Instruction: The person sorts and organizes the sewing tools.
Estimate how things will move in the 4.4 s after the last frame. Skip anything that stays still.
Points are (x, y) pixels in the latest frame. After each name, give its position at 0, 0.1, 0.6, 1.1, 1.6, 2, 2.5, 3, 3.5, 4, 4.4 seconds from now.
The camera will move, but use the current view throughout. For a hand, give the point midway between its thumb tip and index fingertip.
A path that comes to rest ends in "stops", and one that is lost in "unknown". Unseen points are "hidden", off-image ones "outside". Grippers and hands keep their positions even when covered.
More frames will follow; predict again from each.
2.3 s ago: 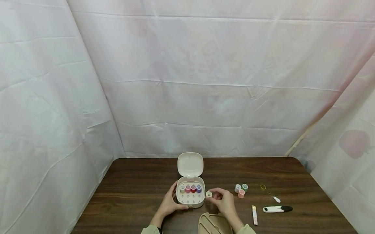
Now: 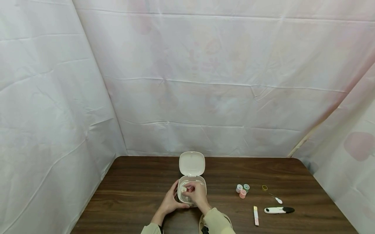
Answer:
right hand: (182, 192) (182, 192) (182, 194) (181, 195) (183, 194) (189, 194) (197, 196) (209, 199) (224, 200) (236, 198) (243, 196)

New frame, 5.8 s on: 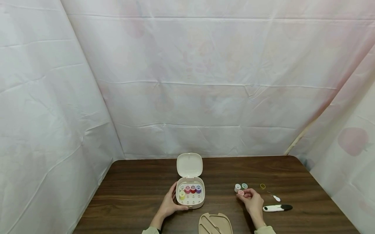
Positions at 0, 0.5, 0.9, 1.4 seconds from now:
salmon pink thread spool: (241, 193) (235, 192) (229, 191) (218, 192)
right hand: (241, 196) (235, 195) (227, 194) (217, 195)

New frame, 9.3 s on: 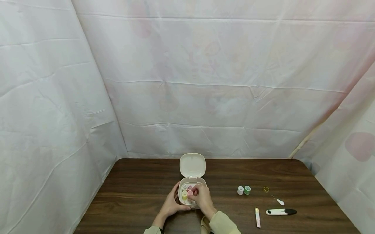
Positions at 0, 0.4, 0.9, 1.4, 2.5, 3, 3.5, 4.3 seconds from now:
right hand: (189, 197) (190, 196) (190, 197) (189, 197) (189, 197) (194, 199) (209, 202) (234, 200)

